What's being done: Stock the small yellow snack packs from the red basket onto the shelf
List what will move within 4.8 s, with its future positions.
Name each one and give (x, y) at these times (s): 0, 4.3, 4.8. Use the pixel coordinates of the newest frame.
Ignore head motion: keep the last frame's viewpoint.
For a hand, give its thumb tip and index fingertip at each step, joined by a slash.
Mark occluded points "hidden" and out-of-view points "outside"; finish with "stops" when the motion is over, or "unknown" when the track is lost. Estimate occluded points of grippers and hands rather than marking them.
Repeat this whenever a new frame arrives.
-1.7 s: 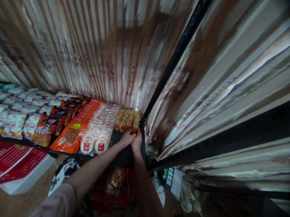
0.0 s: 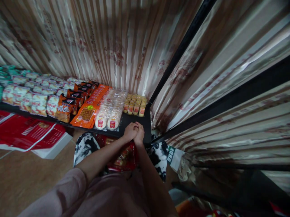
left hand: (136, 129)/(139, 129) (115, 157)/(117, 156) (116, 154)/(117, 151)
right hand: (136, 128)/(135, 123) (120, 156)/(117, 154) (123, 151)/(122, 151)

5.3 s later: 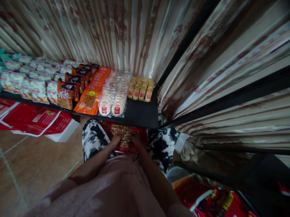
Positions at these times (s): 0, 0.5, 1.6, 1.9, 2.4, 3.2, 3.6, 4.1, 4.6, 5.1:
small yellow snack pack: (126, 137) (125, 138) (126, 136) (126, 136) (126, 136) (131, 131) (134, 127) (136, 115) (135, 107) (133, 100)
left hand: (124, 136)/(124, 134) (124, 135)/(124, 135) (126, 140)/(126, 134) (123, 140)/(127, 134) (123, 137)/(127, 130) (127, 133)/(133, 125) (129, 128)/(134, 122) (129, 125)/(134, 119) (131, 122)/(135, 111) (133, 111)/(134, 103)
right hand: (130, 136)/(128, 134) (130, 136)/(129, 134) (131, 135)/(131, 132) (131, 136)/(131, 131) (130, 140)/(130, 136) (131, 138)/(132, 132) (134, 134)/(134, 129) (135, 120)/(137, 116) (135, 111)/(136, 108) (134, 103)/(135, 100)

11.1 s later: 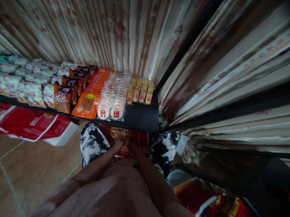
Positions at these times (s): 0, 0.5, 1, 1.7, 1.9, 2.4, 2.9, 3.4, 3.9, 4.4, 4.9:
small yellow snack pack: hidden hidden (125, 140) (125, 140) (125, 140) (125, 140) (125, 141) (126, 143) (126, 143) (128, 140) (133, 127)

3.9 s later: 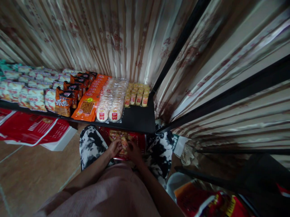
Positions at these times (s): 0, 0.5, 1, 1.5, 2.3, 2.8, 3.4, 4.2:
small yellow snack pack: (125, 145) (126, 141) (130, 128) (134, 120) (135, 110) (134, 105) stops
left hand: (122, 141)/(123, 138) (126, 138)/(123, 138) (128, 130)/(127, 127) (128, 126)/(131, 120) (133, 121)/(135, 114) (134, 113)/(135, 109) (134, 110)/(135, 106) (132, 116)/(136, 114)
right hand: (127, 146)/(127, 143) (128, 145)/(127, 142) (132, 135)/(131, 132) (136, 125)/(135, 122) (136, 113)/(136, 112) (136, 108)/(135, 107) (136, 107)/(136, 105) (136, 115)/(135, 110)

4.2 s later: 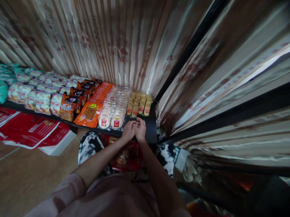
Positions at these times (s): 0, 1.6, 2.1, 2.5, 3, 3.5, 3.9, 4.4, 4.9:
small yellow snack pack: hidden hidden (123, 155) (124, 153) (124, 151) (123, 151) (125, 149) (127, 144) (134, 133)

